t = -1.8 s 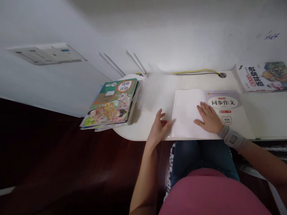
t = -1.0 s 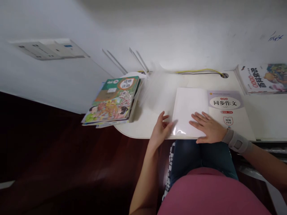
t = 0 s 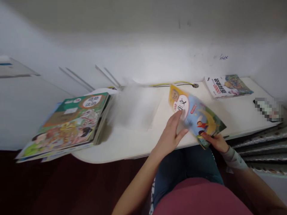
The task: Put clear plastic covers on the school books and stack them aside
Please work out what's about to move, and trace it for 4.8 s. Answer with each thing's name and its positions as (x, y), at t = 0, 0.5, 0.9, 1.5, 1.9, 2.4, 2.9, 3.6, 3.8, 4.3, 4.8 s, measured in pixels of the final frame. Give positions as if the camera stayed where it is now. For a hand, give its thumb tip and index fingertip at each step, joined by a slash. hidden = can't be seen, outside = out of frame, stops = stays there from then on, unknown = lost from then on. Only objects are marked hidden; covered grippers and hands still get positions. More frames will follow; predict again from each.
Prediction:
yellow and blue workbook in clear cover: (195, 115) (203, 118) (201, 119) (198, 121) (188, 119) stops
left hand: (186, 130)/(181, 111) (204, 120)/(199, 107) (187, 104)/(183, 106) (183, 101)/(184, 102) (165, 104)/(164, 102) (187, 115)/(180, 108) (176, 111)/(172, 105) (191, 116)/(187, 107) (184, 112)/(181, 105) (169, 111)/(163, 104) (170, 107)/(168, 102)
right hand: (203, 134)/(200, 126) (229, 104)/(222, 108) (223, 104)/(221, 103) (221, 108)/(219, 109) (204, 100)/(202, 99) (206, 100)/(203, 98) (195, 112)/(197, 104) (185, 109)/(183, 105) (186, 110)/(186, 104) (196, 108)/(197, 101) (195, 107)/(195, 103)

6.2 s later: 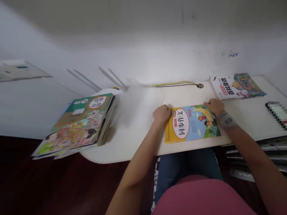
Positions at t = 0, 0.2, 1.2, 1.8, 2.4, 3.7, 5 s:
yellow and blue workbook in clear cover: (191, 123) (191, 123) (192, 124) (190, 125) (189, 105) (243, 84) (218, 89)
left hand: (170, 109)/(167, 111) (171, 108)/(170, 103) (183, 109)/(181, 108) (168, 118)/(167, 119) (167, 114)/(166, 109) (212, 83)/(211, 78) (177, 130)/(181, 121)
right hand: (205, 103)/(209, 105) (204, 103)/(209, 103) (205, 109)/(205, 103) (204, 109)/(202, 103) (207, 106)/(206, 107) (207, 108)/(203, 106) (187, 126)/(196, 112)

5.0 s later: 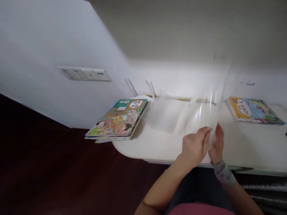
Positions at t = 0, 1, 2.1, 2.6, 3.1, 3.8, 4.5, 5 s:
green illustrated textbook: (118, 117) (118, 117) (118, 118) (112, 130) (103, 126) (205, 124) (187, 129) (185, 129)
clear plastic book cover: (207, 110) (201, 132) (200, 135) stops
left hand: (207, 134)/(208, 128) (169, 136)/(168, 134) (129, 122)/(129, 123) (131, 135)/(128, 135) (113, 127)/(112, 126) (197, 121)/(195, 116) (173, 128)/(174, 125) (170, 129)/(171, 124)
right hand: (208, 137)/(218, 126) (221, 155)/(223, 143) unknown

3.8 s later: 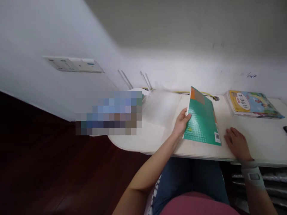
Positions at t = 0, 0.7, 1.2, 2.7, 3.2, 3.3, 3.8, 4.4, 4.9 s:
green illustrated textbook: (202, 118) (184, 123) (182, 123) (184, 120) (189, 122) (188, 121) (191, 123) (195, 123) (196, 124)
clear plastic book cover: (200, 124) (200, 124) (200, 124) (189, 123) (191, 125) (191, 126) (195, 125) stops
left hand: (192, 114)/(191, 110) (170, 121)/(171, 119) (167, 123)/(167, 118) (193, 134)/(196, 122) (200, 139)/(196, 120) (202, 142)/(199, 123) (211, 140)/(210, 132) (215, 140)/(215, 134) (216, 145)/(216, 137)
right hand: (226, 136)/(227, 130) (226, 137)/(227, 131) (212, 138)/(211, 129) (193, 142)/(192, 134) (198, 130)/(200, 137) (202, 127)/(202, 136) (215, 135)/(217, 128) (223, 135)/(222, 123) (219, 133)/(219, 125)

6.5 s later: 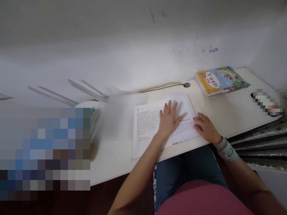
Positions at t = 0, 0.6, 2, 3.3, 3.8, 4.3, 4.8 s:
green illustrated textbook: (166, 124) (167, 124) (173, 122) (172, 121) (175, 122) (177, 120) (172, 123)
clear plastic book cover: (170, 124) (172, 123) (176, 121) (176, 121) (178, 121) (180, 119) (176, 122)
left hand: (183, 116)/(177, 103) (180, 120)/(174, 109) (185, 119)/(178, 107) (189, 133)/(189, 118) (194, 133)/(192, 119) (163, 122)/(156, 113) (148, 130)/(144, 121)
right hand: (195, 125)/(194, 118) (195, 124)/(195, 108) (195, 125)/(196, 108) (201, 129)/(201, 111) (202, 130)/(201, 111) (204, 127)/(203, 112) (178, 134)/(181, 121)

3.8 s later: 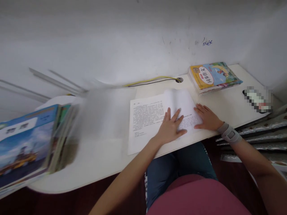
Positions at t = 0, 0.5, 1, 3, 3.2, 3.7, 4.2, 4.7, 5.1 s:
green illustrated textbook: (165, 120) (167, 118) (162, 121) (164, 122) (165, 121) (165, 121) (162, 117) (185, 114) (184, 114)
clear plastic book cover: (169, 119) (172, 117) (167, 120) (167, 121) (168, 120) (168, 121) (168, 118) (185, 114) (184, 114)
left hand: (185, 132)/(184, 117) (153, 120)/(145, 111) (136, 129)/(131, 119) unknown
right hand: (193, 128)/(193, 109) (196, 125)/(196, 110) (169, 133)/(172, 119) (169, 130)/(173, 116) (168, 132)/(171, 118) (164, 138)/(165, 123) (168, 128)/(167, 117) (202, 105)/(198, 103) (202, 114)/(199, 111)

